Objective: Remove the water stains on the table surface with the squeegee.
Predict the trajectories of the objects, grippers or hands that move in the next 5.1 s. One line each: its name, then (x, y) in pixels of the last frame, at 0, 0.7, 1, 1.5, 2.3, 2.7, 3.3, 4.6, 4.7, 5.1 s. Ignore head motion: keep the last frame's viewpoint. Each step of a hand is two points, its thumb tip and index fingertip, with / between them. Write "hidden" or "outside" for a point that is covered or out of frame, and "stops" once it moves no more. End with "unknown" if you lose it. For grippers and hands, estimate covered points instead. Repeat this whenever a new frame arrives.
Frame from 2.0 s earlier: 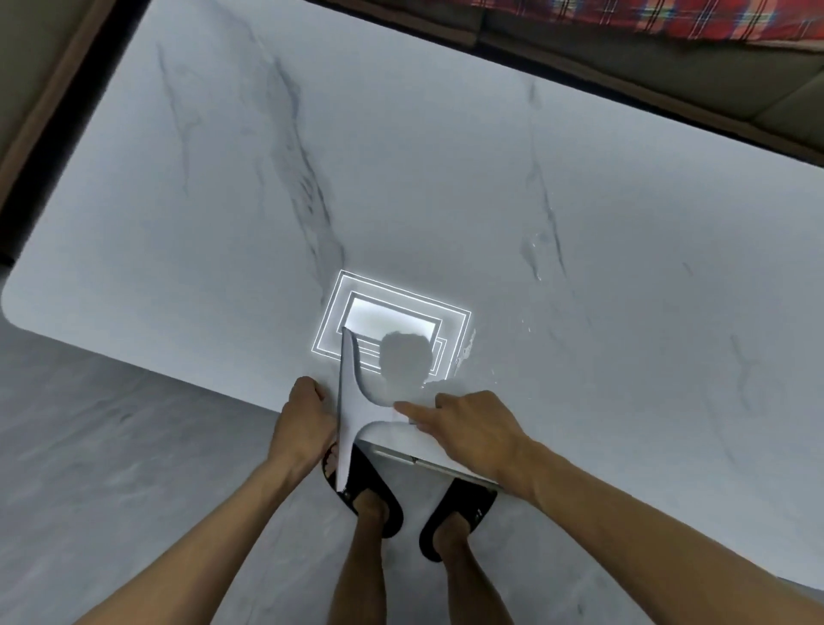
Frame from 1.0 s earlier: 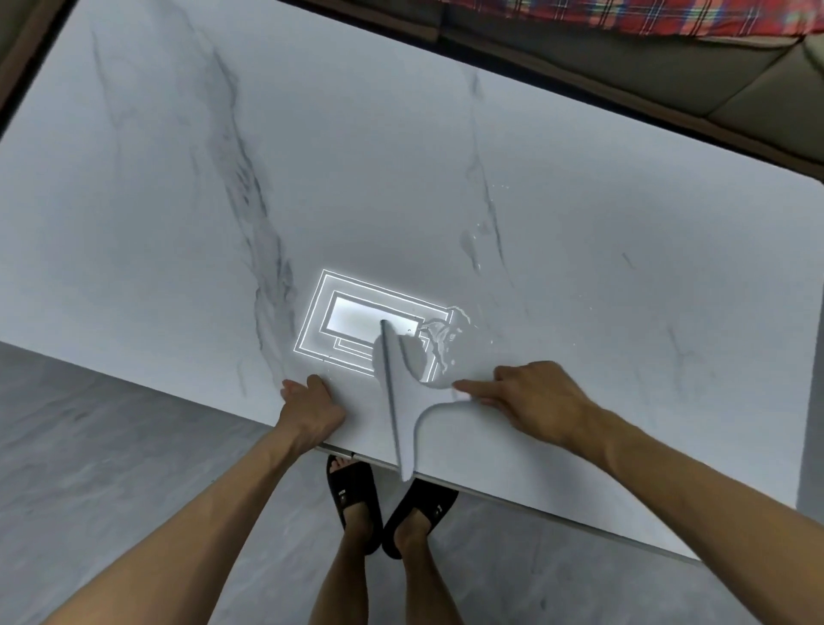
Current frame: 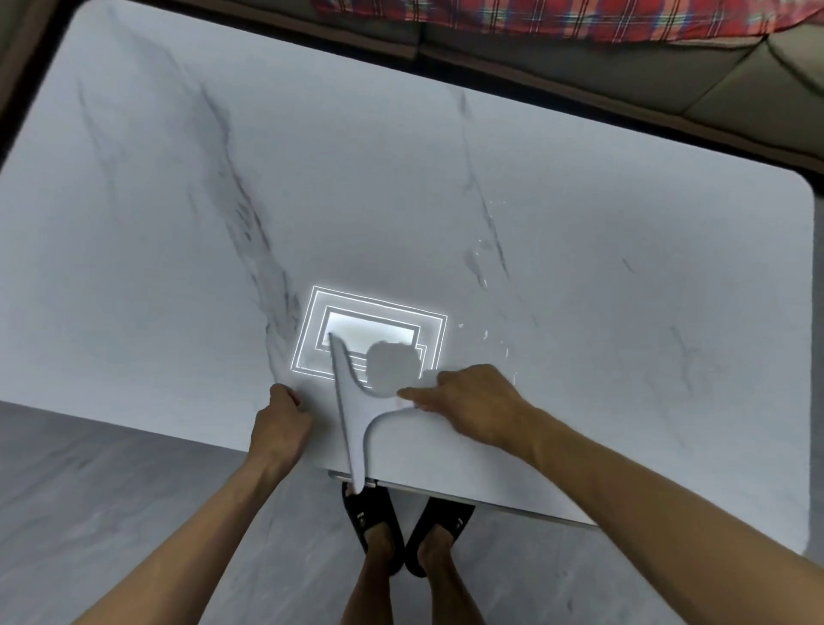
white squeegee with gray handle: (376, 406) (536, 255) (542, 115) (548, 131) (600, 149) (641, 146) (541, 218) (591, 335) (529, 387) (454, 443)
left hand: (300, 414)/(296, 406) (372, 342)/(368, 343) (433, 341)/(433, 329) (470, 295)/(444, 283) (456, 300)/(440, 298) (472, 307)/(443, 295) (459, 335)/(443, 313) (421, 386)/(417, 389) (404, 404)/(399, 401) (398, 462)/(396, 450)
right hand: (441, 398)/(404, 388) (596, 267)/(582, 271) (558, 149)/(553, 150) (609, 179)/(583, 146) (643, 197)/(627, 167) (670, 176)/(658, 145) (598, 262)/(570, 225) (671, 349)/(628, 324) (589, 406)/(554, 384) (518, 440)/(491, 421)

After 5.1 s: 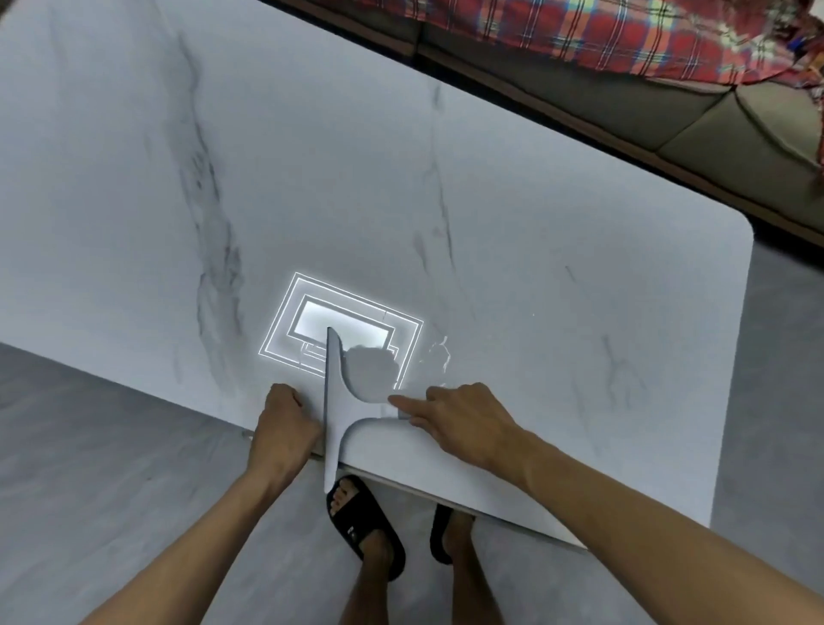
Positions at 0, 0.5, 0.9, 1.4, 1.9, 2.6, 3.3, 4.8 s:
white squeegee with gray handle: (359, 410) (498, 405) (329, 396) (566, 389) (422, 474) (559, 469) (487, 393) (654, 152)
left hand: (303, 424)/(303, 412) (342, 419)/(333, 405) (292, 401)/(288, 391) (394, 420)/(398, 409) (374, 447)/(368, 443) (411, 461)/(409, 448) (396, 441)/(394, 435) (531, 312)/(514, 304)
right hand: (422, 415)/(401, 394) (565, 419)/(538, 399) (394, 401)/(368, 387) (631, 415)/(609, 388) (486, 487)/(461, 466) (616, 479)/(588, 465) (541, 395)/(518, 379) (677, 173)/(664, 157)

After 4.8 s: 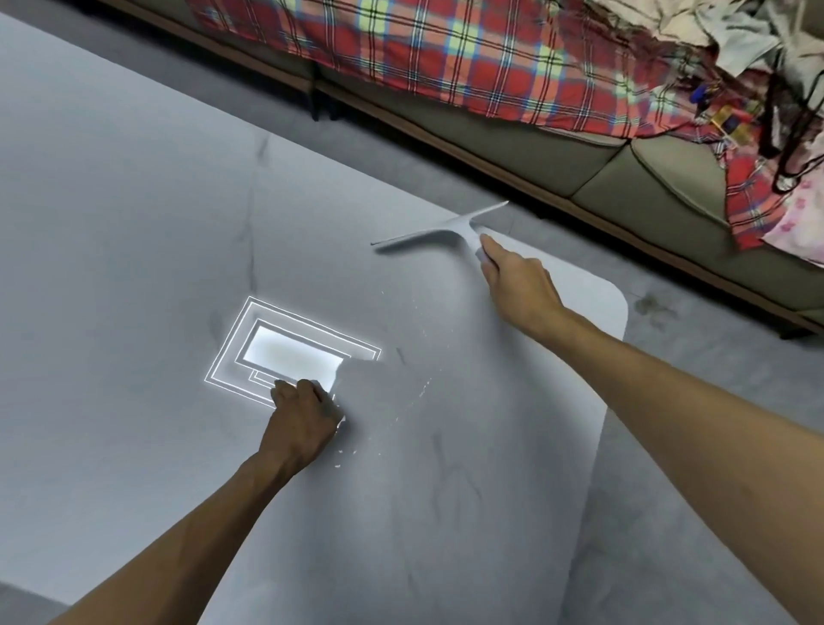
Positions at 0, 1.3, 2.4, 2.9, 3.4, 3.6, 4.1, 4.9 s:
white squeegee with gray handle: (463, 229) (489, 304) (546, 323) (549, 315) (552, 308) (524, 298) (454, 490) outside
left hand: (327, 411)/(315, 398) (340, 408)/(322, 383) (365, 407)/(369, 394) (377, 411)/(364, 388) (337, 420)/(336, 418) (281, 456)/(286, 455) (256, 561)/(261, 559) outside
right hand: (484, 257)/(481, 234) (531, 341)/(510, 307) (556, 380)/(558, 343) unknown

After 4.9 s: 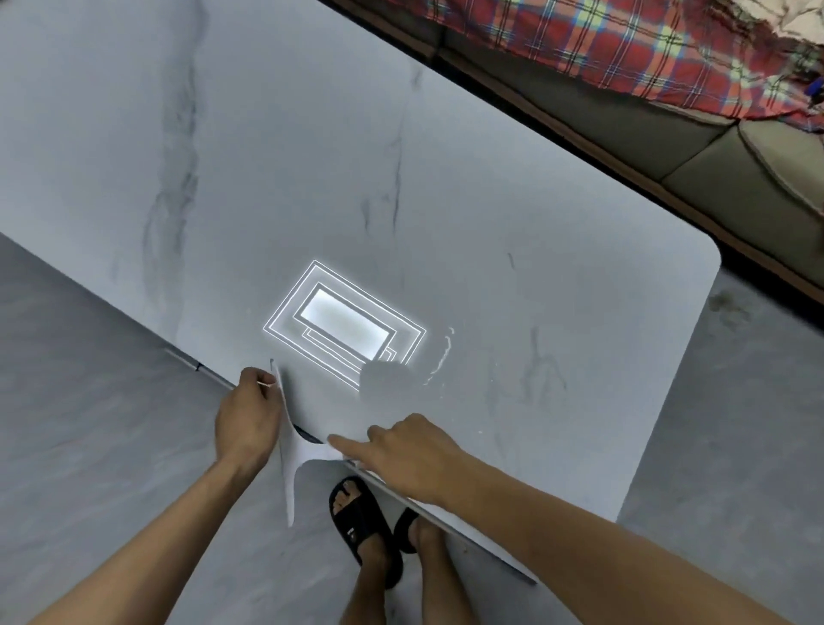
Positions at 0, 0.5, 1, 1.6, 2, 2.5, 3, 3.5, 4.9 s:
white squeegee with gray handle: (309, 451) (437, 382) (500, 415) (241, 350) (398, 334) (535, 389) (448, 276) (598, 408) (475, 527)
left hand: (269, 387)/(272, 386) (350, 413)/(353, 393) (348, 383)/(350, 375) (217, 367)/(205, 357) (311, 377)/(313, 358) (388, 401)/(385, 391) (379, 404)/(385, 397) (430, 472)/(431, 456) (431, 526)/(428, 509)
right hand: (389, 461)/(345, 435) (488, 407)/(471, 376) (544, 450)/(528, 411) (299, 350)/(270, 335) (445, 352)/(427, 326) (574, 411)/(560, 380) (491, 296)/(474, 280) (645, 441)/(625, 408) (533, 533)/(502, 509)

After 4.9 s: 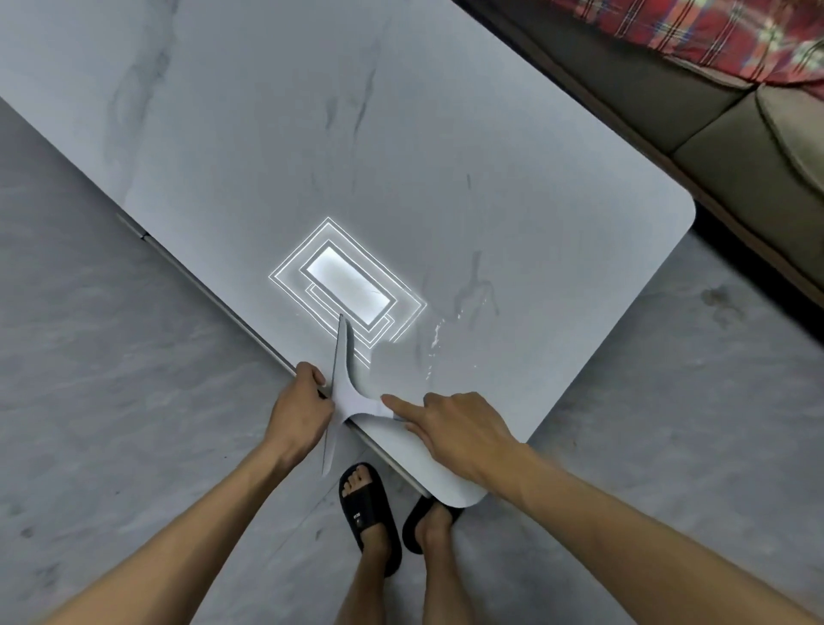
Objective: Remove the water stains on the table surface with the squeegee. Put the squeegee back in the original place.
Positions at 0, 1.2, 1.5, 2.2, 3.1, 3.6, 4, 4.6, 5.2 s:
white squeegee with gray handle: (359, 403) (527, 335) (565, 322) (538, 360) outside hidden hidden outside outside
left hand: (322, 402)/(324, 387) (369, 394)/(373, 383) (376, 413)/(379, 400) (381, 412)/(388, 415) unknown
right hand: (416, 421)/(391, 394) (566, 366)/(565, 338) (573, 365)/(579, 344) (580, 416)/(569, 431) unknown

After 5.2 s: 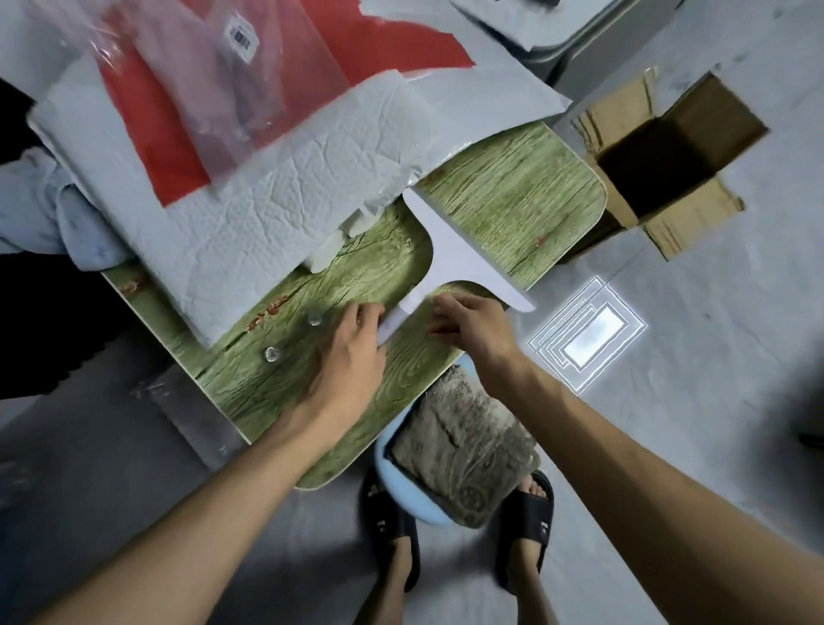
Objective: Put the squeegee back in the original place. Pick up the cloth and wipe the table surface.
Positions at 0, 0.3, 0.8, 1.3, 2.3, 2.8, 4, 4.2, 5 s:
gray-brown cloth: (461, 446) (461, 446) (455, 447) (708, 489) outside outside outside outside outside
left hand: (381, 346)/(386, 319) (457, 433)/(456, 409) (442, 429)/(426, 425) outside unknown
right hand: (445, 305)/(438, 318) (482, 405)/(495, 384) (476, 422)/(500, 427) outside unknown

